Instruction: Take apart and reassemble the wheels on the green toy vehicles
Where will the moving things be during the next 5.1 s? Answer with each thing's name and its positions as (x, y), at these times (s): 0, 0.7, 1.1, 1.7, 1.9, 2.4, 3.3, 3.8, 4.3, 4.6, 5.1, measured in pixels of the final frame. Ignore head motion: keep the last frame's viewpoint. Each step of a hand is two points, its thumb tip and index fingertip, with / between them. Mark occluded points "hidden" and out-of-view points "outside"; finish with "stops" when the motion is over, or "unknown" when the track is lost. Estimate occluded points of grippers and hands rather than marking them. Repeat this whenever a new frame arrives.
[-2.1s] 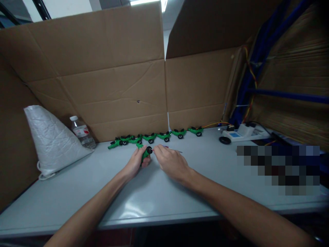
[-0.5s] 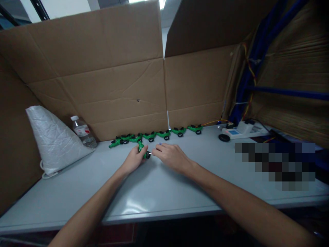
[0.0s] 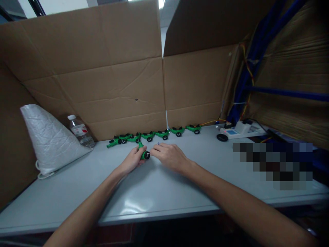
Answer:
green Y-shaped plastic toy body: (143, 152) (143, 152) (145, 152) (147, 153) (147, 154) (146, 153) (143, 150) (141, 149) (137, 146) (137, 146) (142, 153)
red-handled screwdriver: hidden hidden hidden hidden hidden hidden hidden hidden (155, 165) (159, 159) (155, 158)
black toy wheel: (147, 155) hidden hidden hidden hidden hidden (149, 150) (147, 149) (143, 145) (143, 144) (148, 151)
left hand: (148, 146)/(145, 153) (149, 150)/(144, 154) (151, 152)/(146, 153) (153, 155)/(151, 153) (154, 155)/(154, 153) (153, 156)/(155, 151) (151, 151)/(153, 148) (149, 148)/(148, 147) (141, 141)/(142, 147) (141, 140)/(141, 147) (147, 145)/(148, 154)
right hand: (155, 155)/(152, 155) (154, 158)/(154, 158) (156, 158)/(155, 158) (159, 157)/(157, 157) (160, 155)/(158, 156) (158, 153)/(157, 153) (162, 148)/(163, 150) (160, 149)/(167, 149) (153, 166)/(152, 164) (159, 159)/(159, 157) (148, 158)/(151, 150)

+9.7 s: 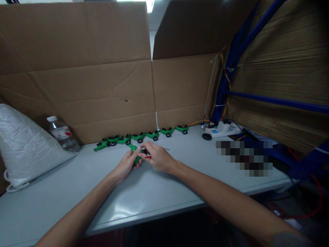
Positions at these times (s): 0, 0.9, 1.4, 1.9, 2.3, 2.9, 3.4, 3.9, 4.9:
green Y-shaped plastic toy body: (136, 155) (132, 151) (130, 150) (129, 151) (133, 154) (133, 154) (133, 156) (136, 156) (129, 151)
black toy wheel: (144, 152) hidden hidden hidden (167, 146) stops
small white ring: hidden hidden hidden hidden hidden hidden hidden (139, 161) (146, 168)
left hand: (142, 148)/(141, 156) (135, 144)/(135, 152) (137, 146)/(134, 151) (132, 143)/(129, 154) (135, 145)/(135, 155) (135, 145)/(134, 157) (138, 148)/(136, 160) (142, 151)/(137, 162) (137, 150)/(134, 147)
right hand: (140, 155)/(141, 150) (154, 143)/(159, 140) (162, 145)/(167, 141) (157, 143)/(160, 142) (144, 151)/(146, 154) (144, 155)/(145, 157) (141, 159)/(144, 159) (138, 163)/(144, 163) (144, 171)/(148, 164)

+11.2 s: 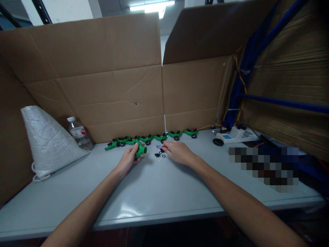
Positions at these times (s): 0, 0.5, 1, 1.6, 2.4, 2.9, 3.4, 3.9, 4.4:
green Y-shaped plastic toy body: (140, 150) (147, 152) (146, 150) (145, 150) (146, 151) (147, 151) (148, 151) (151, 153) (150, 156)
red-handled screwdriver: (166, 148) (157, 156) (158, 152) (160, 151) (161, 148) (162, 146) (165, 145) stops
left hand: (139, 143)/(144, 148) (147, 150)/(147, 152) (146, 150)/(142, 146) (145, 149)/(142, 140) (144, 148)/(140, 140) (144, 149)/(139, 141) (140, 145)/(141, 142) (142, 147)/(142, 147) (142, 147)/(141, 151)
right hand: (163, 148)/(165, 149) (152, 159)/(152, 153) (154, 153)/(155, 152) (157, 150)/(154, 143) (156, 149)/(154, 146) (155, 147)/(155, 147) stops

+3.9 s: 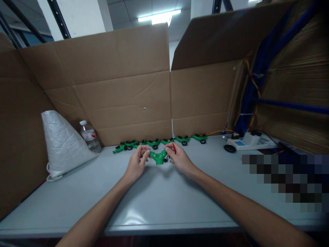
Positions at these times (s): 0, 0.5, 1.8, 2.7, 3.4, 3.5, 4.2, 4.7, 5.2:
green Y-shaped plastic toy body: (159, 158) (158, 161) (159, 161) (160, 158) (158, 159) (159, 158) (154, 163) (152, 157) (153, 155)
red-handled screwdriver: (174, 149) (173, 149) (173, 150) (176, 156) (176, 157) (176, 157) (173, 157) (171, 154) (173, 155)
left hand: (150, 151)/(150, 151) (150, 151)/(149, 155) (151, 153)/(152, 155) (151, 153)/(153, 153) (151, 151)/(152, 153) (151, 151)/(153, 152) (150, 149)/(148, 158) (153, 152)/(152, 146) (153, 154)/(150, 150)

